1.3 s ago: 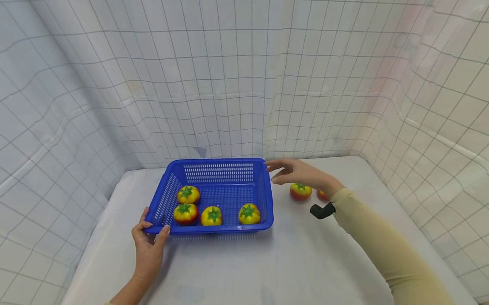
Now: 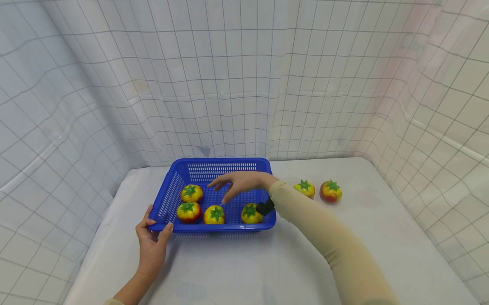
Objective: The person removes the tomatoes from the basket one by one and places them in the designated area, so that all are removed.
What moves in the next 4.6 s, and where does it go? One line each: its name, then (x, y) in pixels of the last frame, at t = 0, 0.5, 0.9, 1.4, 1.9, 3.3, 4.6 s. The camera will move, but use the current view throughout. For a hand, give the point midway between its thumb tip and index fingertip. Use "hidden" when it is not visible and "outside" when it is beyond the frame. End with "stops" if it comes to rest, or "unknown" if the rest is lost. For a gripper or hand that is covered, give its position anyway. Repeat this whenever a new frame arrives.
yellow-red toy tomato: (215, 215) (215, 215) (215, 215) (214, 215) (214, 215) (215, 216) (226, 195)
right hand: (208, 195) (208, 205) (209, 208) (209, 213) (208, 214) (207, 217) (218, 193)

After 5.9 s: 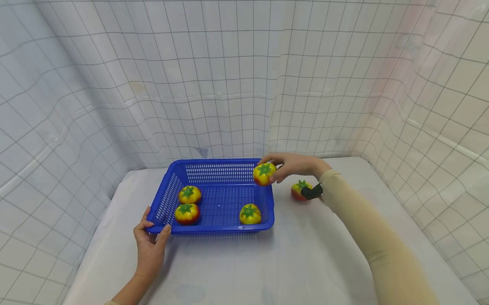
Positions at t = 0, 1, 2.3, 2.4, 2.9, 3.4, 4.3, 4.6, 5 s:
yellow-red toy tomato: (264, 174) (302, 169) (345, 171) (347, 172) (351, 177) (352, 184) (354, 189) stops
right hand: (257, 173) (294, 168) (338, 169) (339, 170) (344, 177) (344, 183) (348, 187) stops

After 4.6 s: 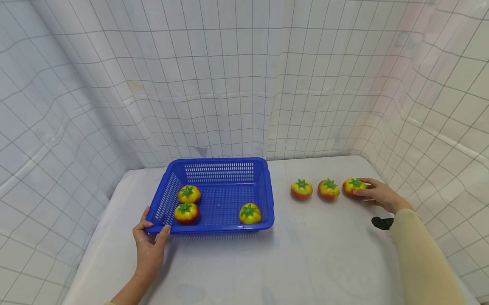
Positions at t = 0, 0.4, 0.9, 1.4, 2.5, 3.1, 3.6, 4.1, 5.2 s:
right hand: (347, 186) (346, 186) (346, 187) (350, 188) (352, 173) (320, 173) (299, 176) (279, 178) (244, 181)

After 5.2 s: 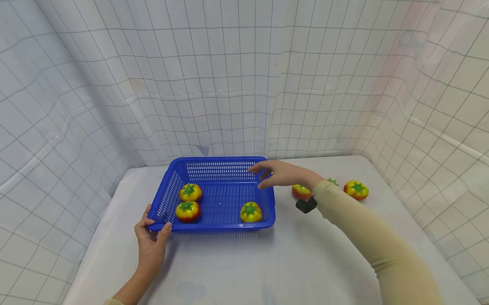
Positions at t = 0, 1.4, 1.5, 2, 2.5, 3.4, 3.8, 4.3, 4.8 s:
right hand: (246, 179) (237, 197) (238, 198) (241, 208) (242, 210) (235, 212) stops

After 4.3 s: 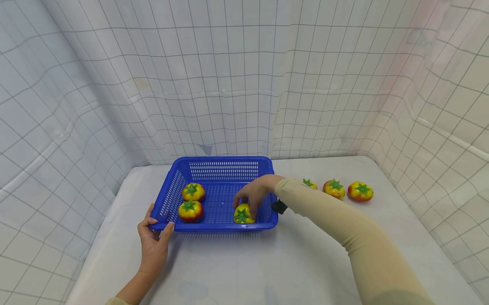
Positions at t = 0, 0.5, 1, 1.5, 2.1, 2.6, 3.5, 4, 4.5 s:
yellow-red toy tomato: (244, 214) (244, 213) (243, 202) (247, 190) (265, 177) (283, 178) (301, 201) (304, 210) (308, 216)
right hand: (235, 214) (234, 213) (233, 201) (238, 188) (257, 175) (275, 176) (295, 198) (297, 207) (302, 213)

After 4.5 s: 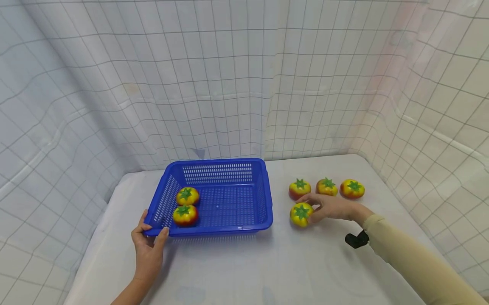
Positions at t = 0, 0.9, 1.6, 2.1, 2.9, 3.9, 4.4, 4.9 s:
right hand: (296, 213) (298, 214) (301, 214) (301, 215) (306, 214) (316, 203) (305, 195) (287, 188)

